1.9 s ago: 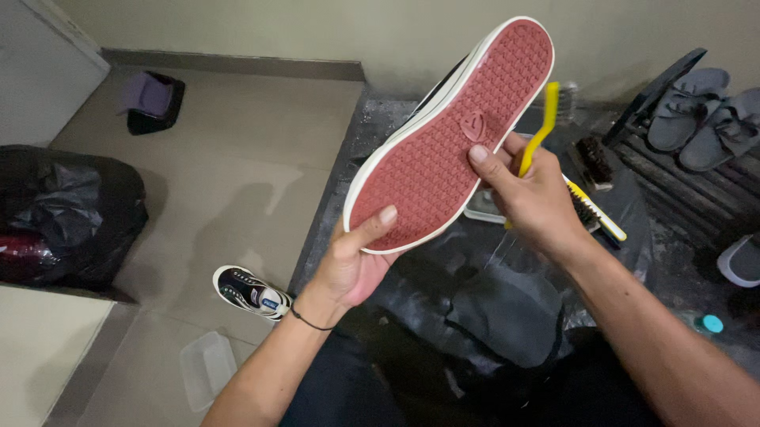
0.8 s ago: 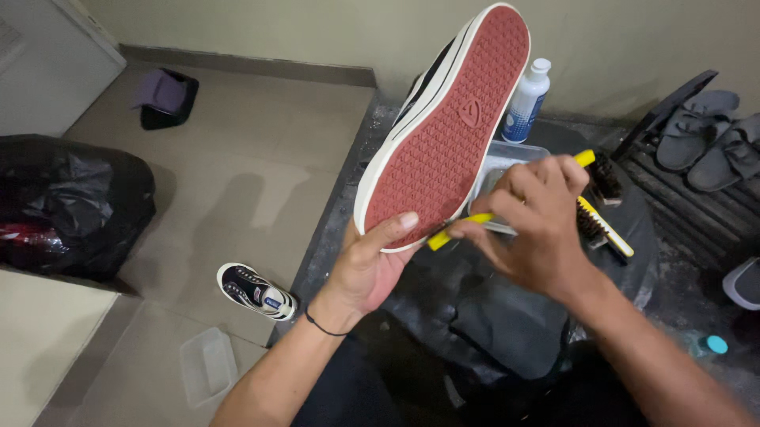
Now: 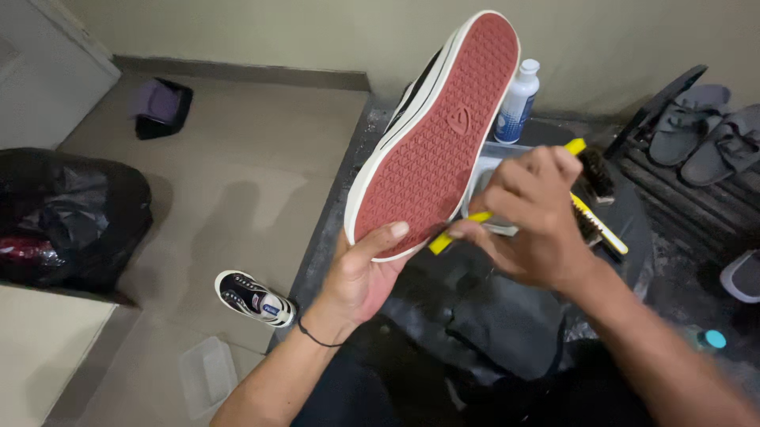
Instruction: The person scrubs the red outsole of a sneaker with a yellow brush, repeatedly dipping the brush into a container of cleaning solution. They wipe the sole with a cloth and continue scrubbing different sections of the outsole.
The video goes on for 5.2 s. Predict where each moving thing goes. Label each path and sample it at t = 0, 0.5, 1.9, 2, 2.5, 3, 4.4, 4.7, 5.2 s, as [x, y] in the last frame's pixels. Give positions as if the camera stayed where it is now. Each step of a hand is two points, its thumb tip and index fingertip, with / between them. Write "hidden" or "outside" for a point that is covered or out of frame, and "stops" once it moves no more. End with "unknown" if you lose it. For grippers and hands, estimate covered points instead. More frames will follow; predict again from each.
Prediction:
black sneaker with red outsole: [435, 138] [446, 147] [448, 159] [449, 156] [444, 156] [446, 160] [453, 167] [452, 169] [442, 168]
yellow scrubbing brush: [507, 198] [530, 189] [538, 195] [576, 158] [547, 182] [549, 183] [554, 179] [557, 176] [569, 156]
left hand: [407, 234]/[406, 181] [403, 242]/[405, 186] [387, 254]/[399, 203] [391, 255]/[399, 199] [389, 254]/[398, 202] [390, 253]/[400, 202] [392, 259]/[402, 208] stops
right hand: [446, 242]/[482, 226] [473, 233]/[504, 211] [476, 227]/[513, 216] [521, 172]/[544, 175] [489, 203]/[514, 198] [488, 211]/[515, 202] [494, 214]/[524, 202] [496, 216]/[524, 199] [515, 171]/[527, 174]

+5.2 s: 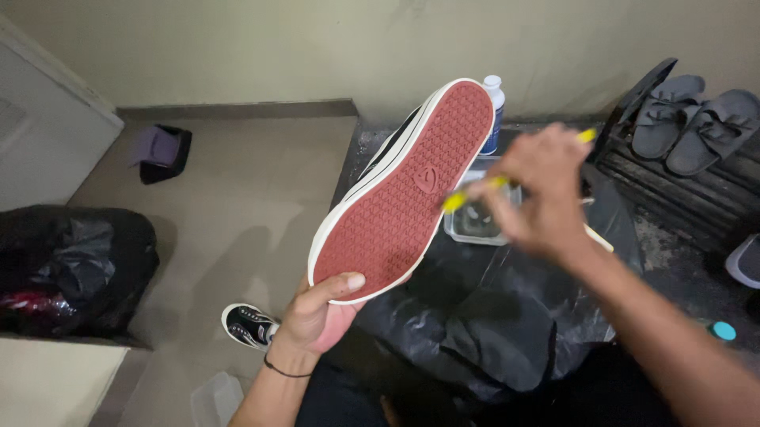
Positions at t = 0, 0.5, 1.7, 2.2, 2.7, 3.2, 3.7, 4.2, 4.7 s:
yellow scrubbing brush: [518, 171] [531, 150] [505, 178] [490, 196] [533, 148] [521, 165] [496, 193] [523, 163] [523, 157]
left hand: [362, 286]/[369, 240] [360, 288]/[367, 233] [360, 283]/[362, 231] [357, 279]/[362, 223] [362, 285]/[366, 232] [367, 289]/[374, 236] [363, 288]/[371, 238] [370, 286]/[374, 237] [362, 286]/[367, 234]
right hand: [468, 190]/[484, 191] [488, 161]/[516, 166] [458, 199]/[469, 199] [439, 217]/[463, 219] [481, 173]/[510, 169] [477, 199]/[491, 193] [456, 240]/[472, 224] [477, 183]/[496, 189] [479, 179]/[502, 179]

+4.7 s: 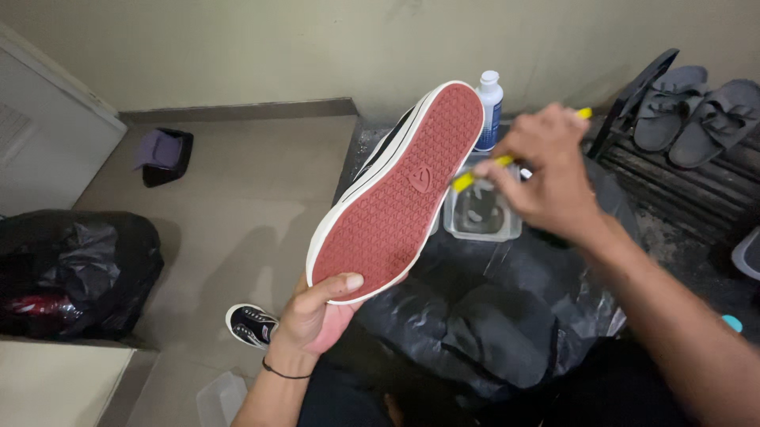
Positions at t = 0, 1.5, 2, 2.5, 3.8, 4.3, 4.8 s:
black sneaker with red outsole: [398, 195] [370, 179] [367, 176] [376, 179] [400, 193] stops
yellow scrubbing brush: [520, 152] [465, 199] [458, 206] [438, 230] [518, 154] [525, 149] [504, 176]
left hand: [359, 286]/[364, 233] [362, 266]/[355, 213] [363, 266]/[356, 216] [366, 266]/[355, 221] [367, 280]/[375, 226] stops
right hand: [476, 175]/[499, 174] [418, 236]/[442, 222] [411, 248]/[440, 230] [392, 275]/[417, 258] [476, 171]/[500, 176] [487, 162]/[499, 171] [465, 202]/[483, 201]

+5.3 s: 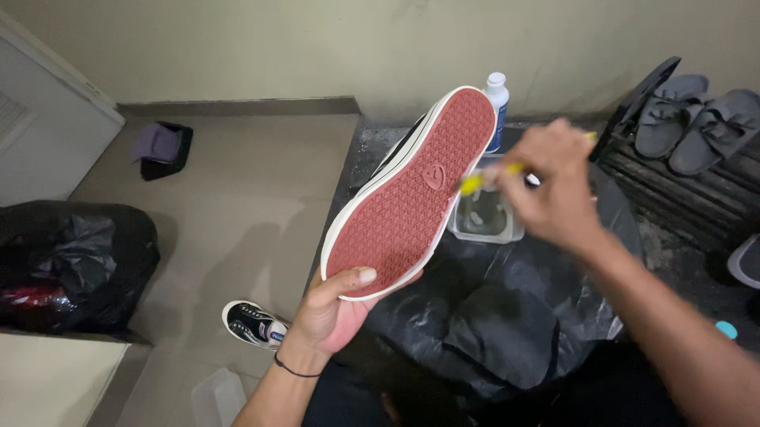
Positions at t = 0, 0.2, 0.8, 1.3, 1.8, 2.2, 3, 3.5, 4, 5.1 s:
black sneaker with red outsole: [411, 195] [411, 193] [408, 191] [403, 192] [404, 192] [398, 187] [375, 180] [371, 180] [380, 181] [410, 195]
yellow scrubbing brush: [526, 164] [540, 145] [530, 152] [502, 187] [524, 161] [487, 202] [472, 205] [462, 212] [454, 229] [545, 148]
left hand: [376, 280]/[382, 223] [375, 283]/[382, 227] [374, 282]/[378, 226] [373, 278]/[372, 223] [377, 274]/[377, 218] [371, 271]/[370, 215] [363, 262]/[354, 213] [364, 263]/[355, 219] [367, 265]/[359, 219] [376, 283]/[380, 228]
right hand: [490, 170]/[496, 183] [503, 156]/[517, 165] [490, 162]/[508, 171] [458, 206]/[480, 208] [486, 170]/[501, 178] [448, 224]/[464, 223] [429, 227]/[452, 224] [415, 240]/[440, 234] [407, 261]/[437, 253] [506, 151]/[530, 167]

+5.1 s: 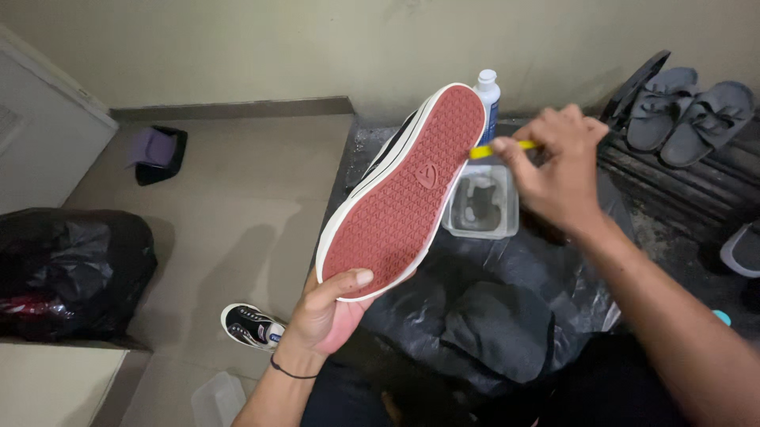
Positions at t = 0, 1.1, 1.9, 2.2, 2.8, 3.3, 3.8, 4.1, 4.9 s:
black sneaker with red outsole: [403, 193] [396, 186] [392, 188] [391, 187] [395, 184] [387, 183] [387, 185] [378, 180] [359, 176]
yellow scrubbing brush: [537, 144] [516, 159] [506, 169] [516, 154] [519, 154] [483, 197] [502, 168] [478, 193] [452, 216]
left hand: [371, 282]/[374, 227] [367, 279]/[367, 224] [364, 276]/[363, 218] [363, 277]/[364, 220] [367, 277]/[364, 221] [360, 272]/[359, 218] [359, 276]/[362, 221] [361, 265]/[355, 214] [358, 259]/[345, 215]
right hand: [498, 148]/[522, 163] [477, 165]/[491, 181] [473, 172]/[483, 191] [482, 151]/[495, 173] [484, 151]/[495, 170] [443, 214]/[463, 222] [466, 174]/[479, 185] [439, 208]/[457, 211] [405, 232]/[427, 234]

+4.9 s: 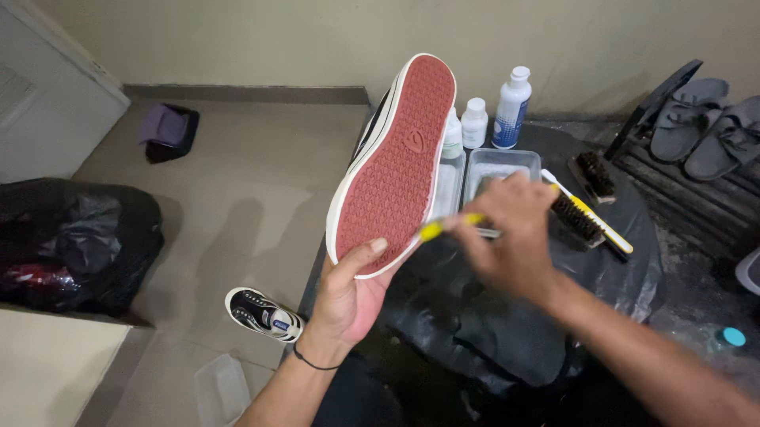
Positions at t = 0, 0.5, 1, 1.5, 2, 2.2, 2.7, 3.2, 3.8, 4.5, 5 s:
black sneaker with red outsole: [394, 165] [395, 164] [402, 166] [401, 168] [412, 170] [417, 173] [430, 176] [437, 183] stops
yellow scrubbing brush: [488, 212] [487, 208] [472, 224] [497, 203] [476, 226] [518, 182] [517, 192] [554, 159] [574, 144] [552, 164] [575, 140]
left hand: [388, 249]/[376, 204] [389, 248]/[377, 203] [393, 248]/[380, 200] [393, 249]/[380, 202] [398, 252]/[391, 205] [396, 257]/[391, 205] [401, 266]/[399, 208] [407, 269]/[407, 211] [406, 272]/[412, 219] [400, 270]/[405, 214] [402, 271]/[407, 222]
right hand: [438, 226]/[460, 229] [438, 231]/[465, 227] [420, 254]/[451, 249] [446, 228]/[475, 223] [428, 255]/[457, 251] [469, 201]/[494, 204] [476, 218]/[490, 219] [518, 162]/[530, 176] [536, 142]/[552, 163] [516, 168]/[526, 185] [538, 137]/[547, 155]

